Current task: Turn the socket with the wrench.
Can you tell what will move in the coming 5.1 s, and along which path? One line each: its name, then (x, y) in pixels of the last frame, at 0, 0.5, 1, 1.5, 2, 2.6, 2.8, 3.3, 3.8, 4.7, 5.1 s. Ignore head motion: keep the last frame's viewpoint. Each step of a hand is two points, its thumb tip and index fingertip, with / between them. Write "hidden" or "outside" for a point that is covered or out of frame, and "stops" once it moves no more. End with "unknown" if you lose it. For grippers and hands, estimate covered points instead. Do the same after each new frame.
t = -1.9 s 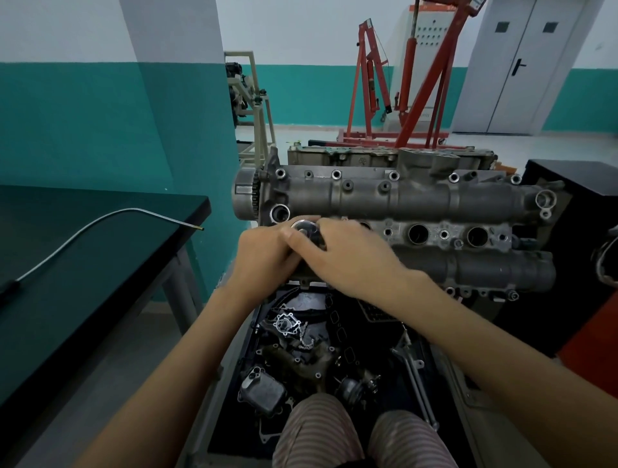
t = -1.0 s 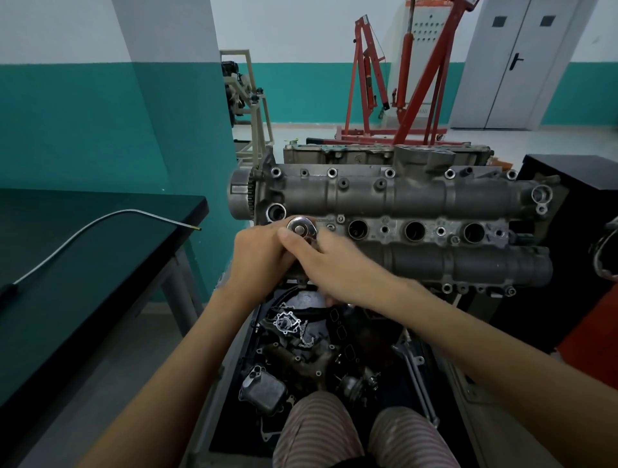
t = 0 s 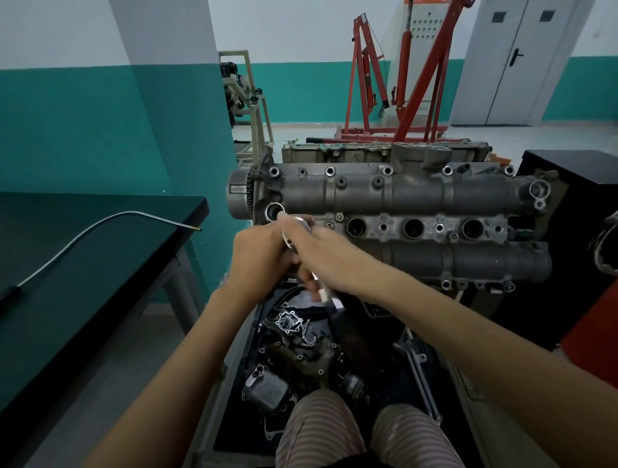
ratchet wrench with red and black handle: (328, 297) (316, 305) (310, 306) (320, 298) (366, 242) (356, 168) (371, 213) (383, 231) (304, 306) (323, 239) (318, 242)
left hand: (298, 238)/(302, 237) (299, 238)/(299, 235) (298, 231)/(300, 224) (300, 232)/(303, 223) (300, 234)/(305, 225) (303, 233)/(298, 231) (305, 232)/(300, 231) (310, 233)/(308, 224) (300, 231)/(298, 227) (305, 234)/(306, 221) (294, 240)/(289, 249)
right hand: (277, 209)/(294, 258) (274, 253)/(282, 253) (275, 291)/(288, 285) (283, 317)/(306, 329) (343, 244)/(369, 243) (362, 158)/(362, 131) (361, 210)/(385, 208) (390, 241)/(403, 229) (282, 334)/(290, 345) (323, 250)/(334, 255) (274, 245)/(295, 251)

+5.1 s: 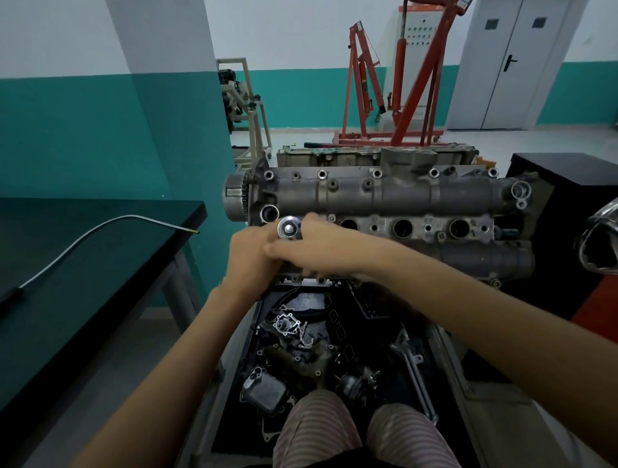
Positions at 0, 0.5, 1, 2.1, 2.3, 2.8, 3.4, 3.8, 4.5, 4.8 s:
ratchet wrench with red and black handle: (309, 241) (298, 226) (296, 227) (295, 226) (297, 301) (299, 298) (297, 232) (298, 230) (321, 269) (299, 231)
left hand: (287, 240)/(283, 249) (295, 239)/(283, 246) (294, 236)/(286, 245) (284, 231)/(278, 244) (285, 235)/(283, 250) (285, 234)/(285, 243) (289, 235)/(290, 240) (290, 232)/(290, 238) (289, 237)/(282, 248) (291, 236)/(294, 237)
right hand: (267, 244)/(288, 250) (261, 213)/(299, 241) (267, 215)/(301, 237) (259, 213)/(300, 242) (271, 204)/(270, 254) (268, 209)/(271, 250) (261, 225)/(298, 240) (266, 214)/(284, 253) (273, 209)/(291, 253) (262, 230)/(301, 251)

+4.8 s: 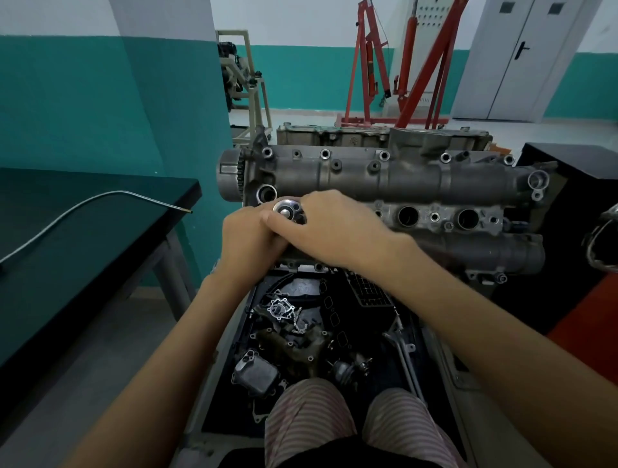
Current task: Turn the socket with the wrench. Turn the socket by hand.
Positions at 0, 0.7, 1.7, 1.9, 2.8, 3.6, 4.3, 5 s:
ratchet wrench with red and black handle: (297, 214) (317, 254) (287, 218) (299, 291) (308, 127) (334, 142) stops
left hand: (289, 219)/(292, 220) (289, 216)/(281, 227) (290, 218)/(281, 227) (288, 224)/(287, 225) (300, 211)/(297, 206) (298, 213)/(301, 190) (307, 212)/(290, 203) (302, 203)/(288, 200)
right hand: (257, 211)/(299, 236) (270, 183)/(296, 234) (268, 186)/(296, 233) (276, 205)/(275, 240) (287, 124)/(304, 132) (317, 152)/(303, 139) (293, 213)/(299, 212) (290, 212)/(291, 210)

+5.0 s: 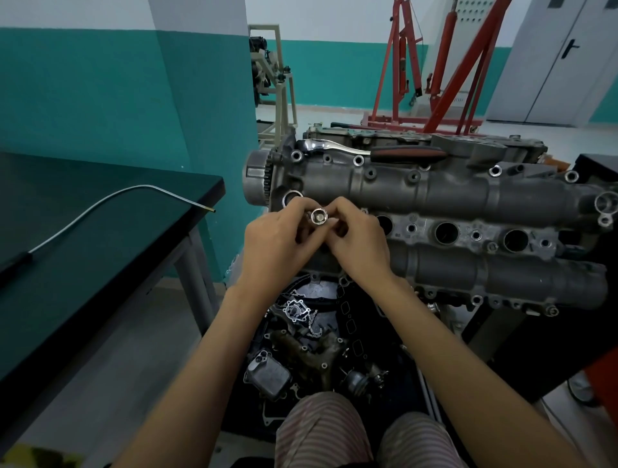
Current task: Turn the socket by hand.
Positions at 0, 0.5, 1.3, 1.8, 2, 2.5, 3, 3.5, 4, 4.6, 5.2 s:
left hand: (332, 215)/(316, 210) (329, 215)/(316, 214) (335, 210)/(310, 216) (334, 213)/(307, 219) (329, 213)/(323, 201) (334, 213)/(316, 208) (333, 213)/(310, 214) (335, 212)/(309, 215) (334, 209)/(307, 217) (331, 211)/(304, 222) (329, 217)/(324, 213)
right hand: (317, 221)/(318, 219) (312, 225)/(321, 212) (317, 220)/(323, 222) (313, 222)/(322, 219) (322, 219)/(313, 206) (321, 219)/(318, 214) (320, 218)/(324, 219) (318, 220)/(325, 220) (318, 220)/(332, 222) (313, 218)/(326, 213) (318, 223)/(320, 223)

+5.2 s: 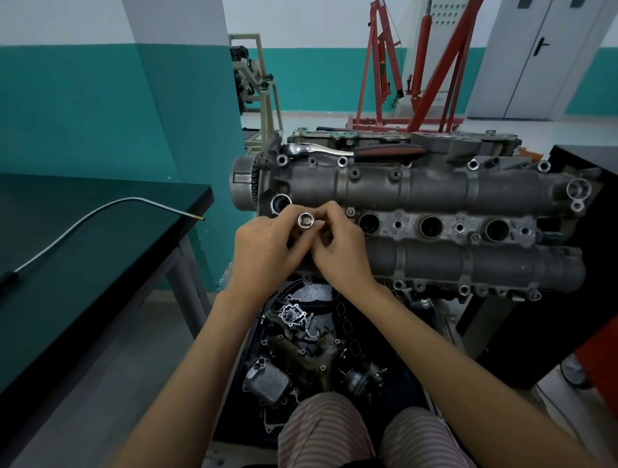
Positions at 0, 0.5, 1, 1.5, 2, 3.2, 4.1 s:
left hand: (317, 217)/(312, 214) (306, 227)/(306, 214) (310, 224)/(307, 214) (313, 219)/(303, 220) (313, 220)/(301, 228) (310, 220)/(304, 218) (309, 221)/(297, 234)

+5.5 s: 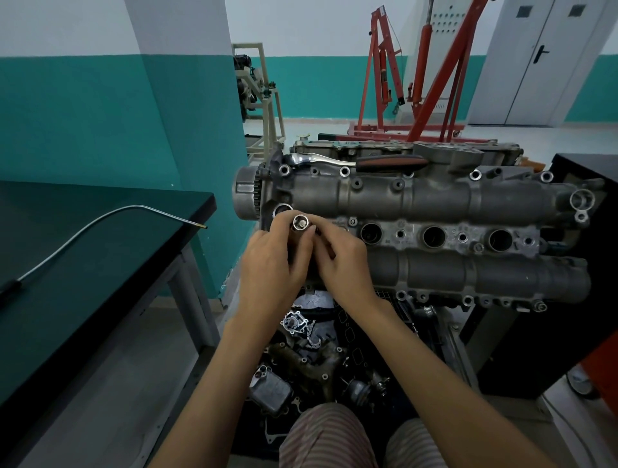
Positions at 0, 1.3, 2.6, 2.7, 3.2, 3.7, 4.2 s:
chrome socket with extension: (300, 223) (303, 229) (287, 227) (293, 220) (299, 235) (302, 233) hidden
left hand: (309, 226)/(305, 219) (320, 220)/(296, 237) (303, 221)/(285, 218) (312, 215)/(287, 223) (325, 223)/(292, 231) (324, 223)/(282, 251) (315, 209)/(281, 251)
right hand: (311, 230)/(297, 212) (306, 235)/(304, 235) (314, 237)/(325, 201) (313, 236)/(326, 202) (301, 243)/(312, 219) (300, 242)/(310, 230) (300, 240)/(310, 227)

